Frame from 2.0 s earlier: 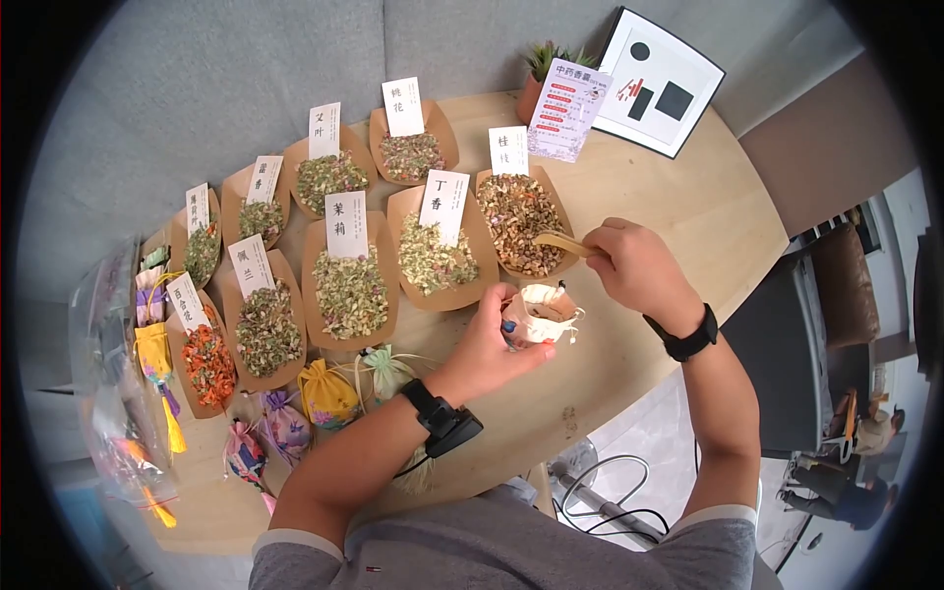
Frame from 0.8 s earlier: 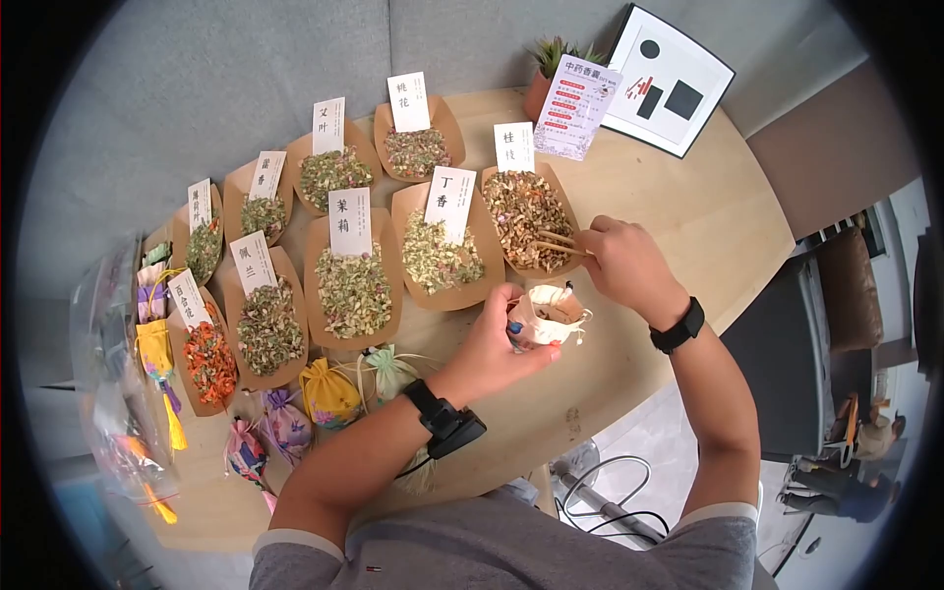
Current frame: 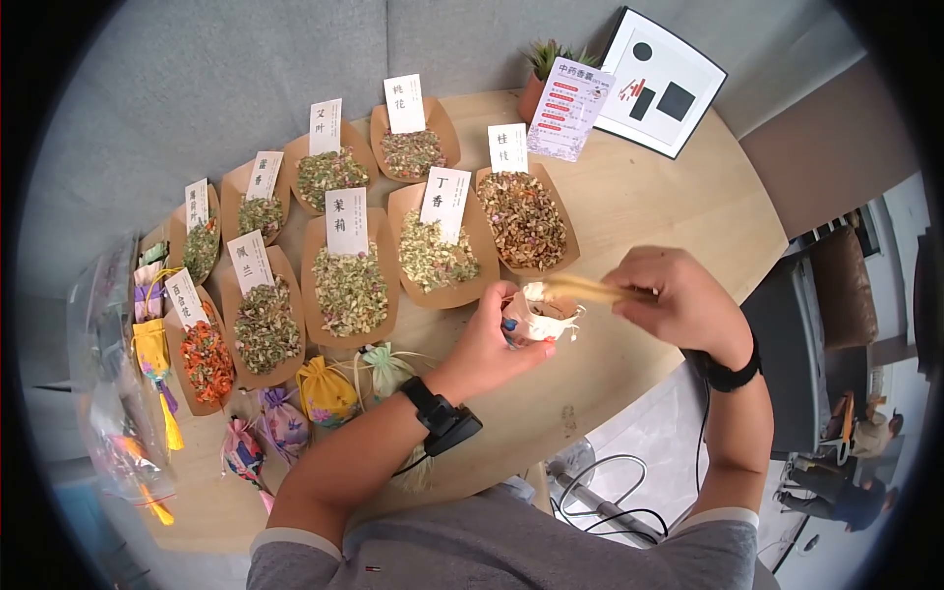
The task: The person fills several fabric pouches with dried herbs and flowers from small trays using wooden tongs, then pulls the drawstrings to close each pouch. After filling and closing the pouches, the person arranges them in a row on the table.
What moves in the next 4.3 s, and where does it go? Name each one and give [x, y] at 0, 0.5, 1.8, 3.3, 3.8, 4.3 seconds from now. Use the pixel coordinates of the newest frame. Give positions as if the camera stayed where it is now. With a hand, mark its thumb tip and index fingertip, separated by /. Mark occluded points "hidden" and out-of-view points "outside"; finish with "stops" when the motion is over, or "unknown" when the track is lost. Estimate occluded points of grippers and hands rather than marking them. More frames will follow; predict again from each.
wooden tongs: [593, 291] [556, 255] [587, 258] [592, 261] [576, 221] [549, 244]
right hand: [624, 316]/[607, 292] [577, 274]/[572, 261] [612, 283]/[604, 262] [617, 274]/[613, 264] [592, 235]/[601, 238] [569, 257]/[570, 255]

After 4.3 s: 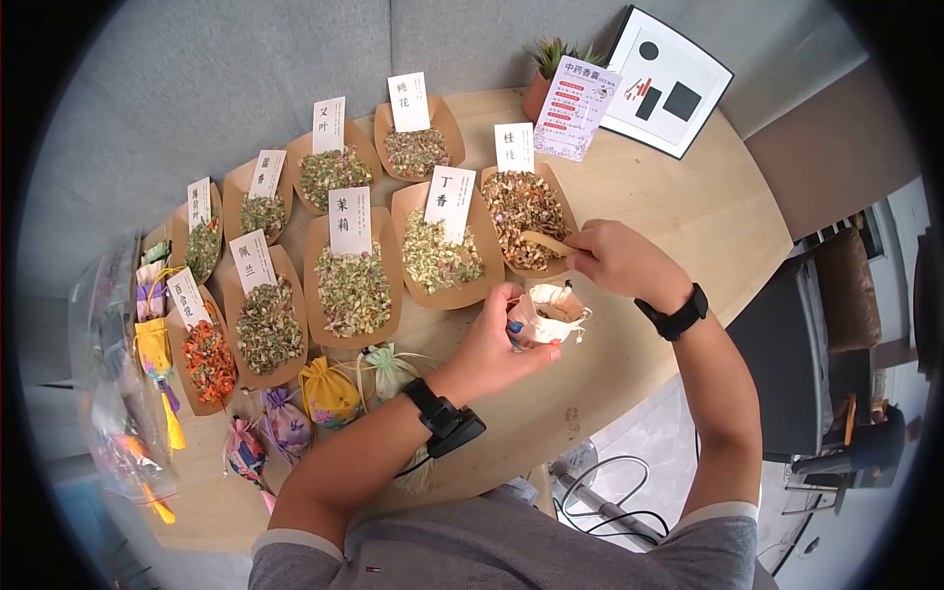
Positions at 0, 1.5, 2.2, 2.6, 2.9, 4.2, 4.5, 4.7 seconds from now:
wooden tongs: [555, 245] [569, 253] [571, 252] [598, 295] [576, 259] [592, 249] [570, 253] [567, 257]
right hand: [575, 259]/[576, 257] [587, 262]/[601, 268] [595, 268]/[589, 256] [630, 319]/[620, 300] [600, 278]/[593, 258] [614, 273]/[610, 259] [590, 269]/[585, 254] [588, 273]/[580, 257]

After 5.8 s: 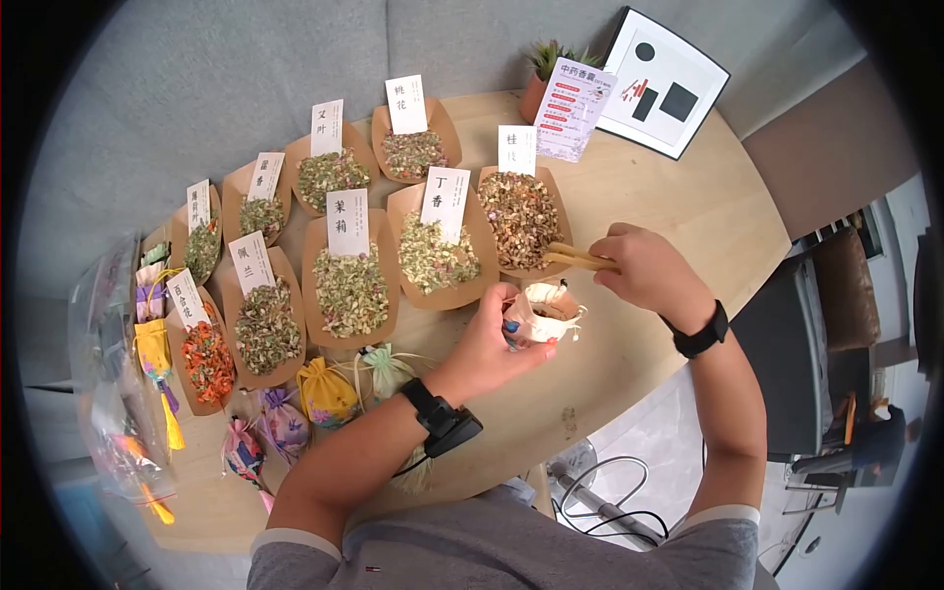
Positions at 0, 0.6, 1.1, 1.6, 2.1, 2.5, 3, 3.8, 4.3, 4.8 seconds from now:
wooden tongs: [581, 258] [572, 247] [599, 272] [563, 243] [571, 242] [598, 288] [565, 247] [599, 292] [534, 238] [528, 211]
right hand: [604, 278]/[599, 259] [596, 261]/[592, 253] [629, 295]/[624, 277] [583, 263]/[586, 252] [595, 258]/[592, 251] [629, 300]/[624, 286] [587, 261]/[592, 258] [629, 308]/[621, 290] [567, 249]/[557, 234] [554, 218]/[550, 209]

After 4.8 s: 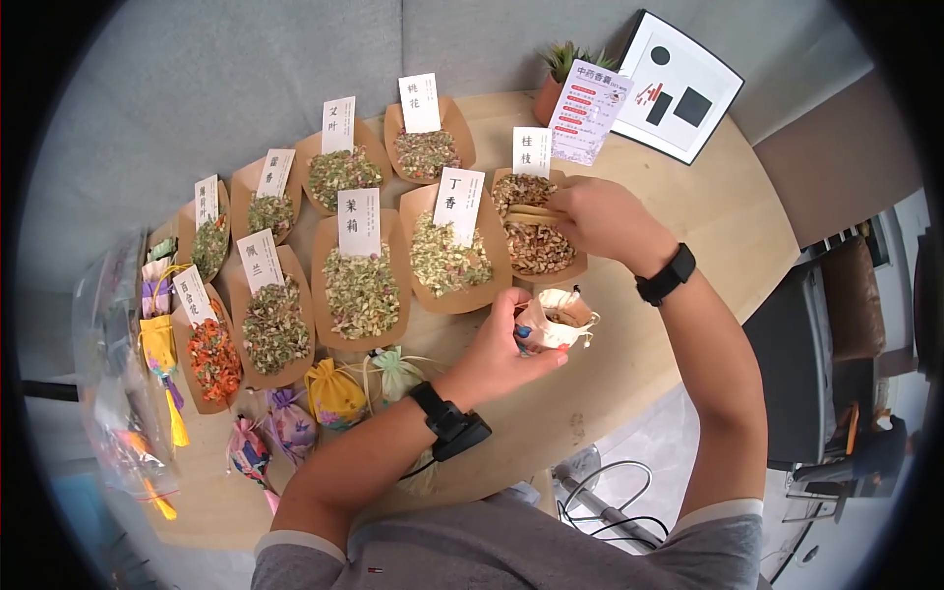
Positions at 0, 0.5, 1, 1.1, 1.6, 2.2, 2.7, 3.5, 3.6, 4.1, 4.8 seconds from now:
wooden tongs: [543, 215] [554, 219] [581, 227] [578, 230] [576, 241] [618, 277] [598, 246] [581, 258] [587, 255] [608, 310] [577, 264]
right hand: [568, 223]/[564, 213] [573, 225]/[572, 215] [602, 237]/[609, 241] [599, 242]/[605, 244] [594, 253]/[590, 242] [646, 301]/[636, 280] [618, 263]/[621, 259] [602, 272]/[602, 262] [608, 269]/[607, 258] [642, 325]/[638, 306] [599, 281]/[606, 277]

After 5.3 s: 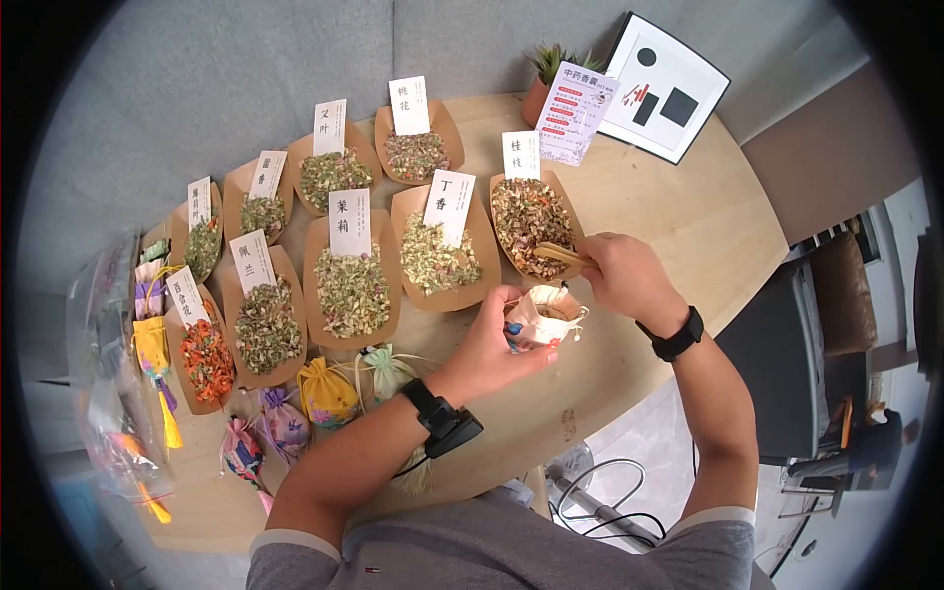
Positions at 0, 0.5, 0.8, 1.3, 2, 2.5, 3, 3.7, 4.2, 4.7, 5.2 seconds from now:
wooden tongs: [569, 257] [600, 264] [596, 260] [571, 266] [610, 292] [587, 312] [548, 323] [549, 340] stops
cream floral drawstring pouch: [544, 317] [543, 317] [544, 318] [545, 318] [547, 318] [545, 421] [323, 502] [332, 540] [334, 537] [322, 525] [308, 507]
left hand: [552, 352]/[524, 299] [553, 352]/[525, 298] [552, 353]/[525, 299] [551, 352]/[524, 298] [554, 355]/[529, 300] [547, 436]/[512, 383] [378, 513]/[305, 463] [380, 553]/[300, 509] [381, 552]/[309, 515] [367, 544]/[294, 489] [354, 532]/[288, 466]
right hand: [592, 270]/[588, 259] [628, 289]/[625, 273] [621, 286]/[616, 270] [594, 277]/[592, 268] [639, 320]/[633, 298] [597, 337]/[599, 320] [562, 344]/[562, 326] [504, 392]/[474, 376] [492, 398]/[467, 380] [473, 399]/[468, 393] [470, 367]/[460, 351]

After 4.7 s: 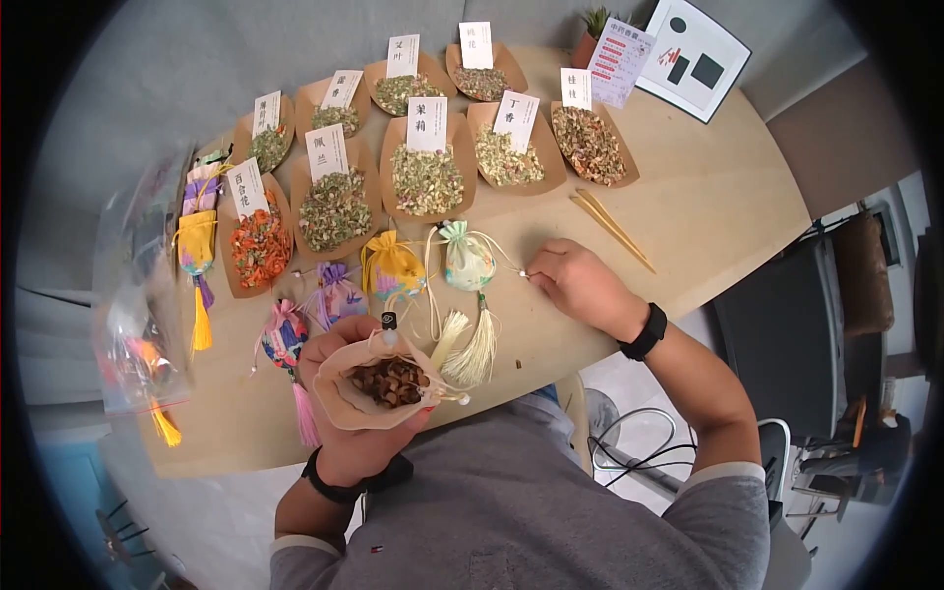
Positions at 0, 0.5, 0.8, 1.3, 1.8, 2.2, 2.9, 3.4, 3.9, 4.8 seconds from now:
cream floral drawstring pouch: [381, 383] [368, 361] [381, 356] [438, 336] [450, 391] [468, 388] [391, 301] [388, 312] [429, 308] [493, 256]
left hand: [432, 408]/[355, 340] [419, 391]/[352, 313] [434, 387]/[373, 313] [457, 367]/[395, 307] [402, 407]/[383, 339] [414, 400]/[411, 387] [267, 282]/[280, 315] [311, 307]/[320, 292] [445, 353]/[429, 292] [194, 247]/[173, 226]
right hand: [539, 280]/[534, 274] [546, 231]/[537, 215] [526, 374]/[517, 359] [497, 339]/[478, 302] [502, 378]/[476, 338] [510, 363]/[483, 345] [528, 244]/[523, 296] [533, 230]/[540, 282] [446, 346]/[436, 283] [515, 254]/[520, 233]

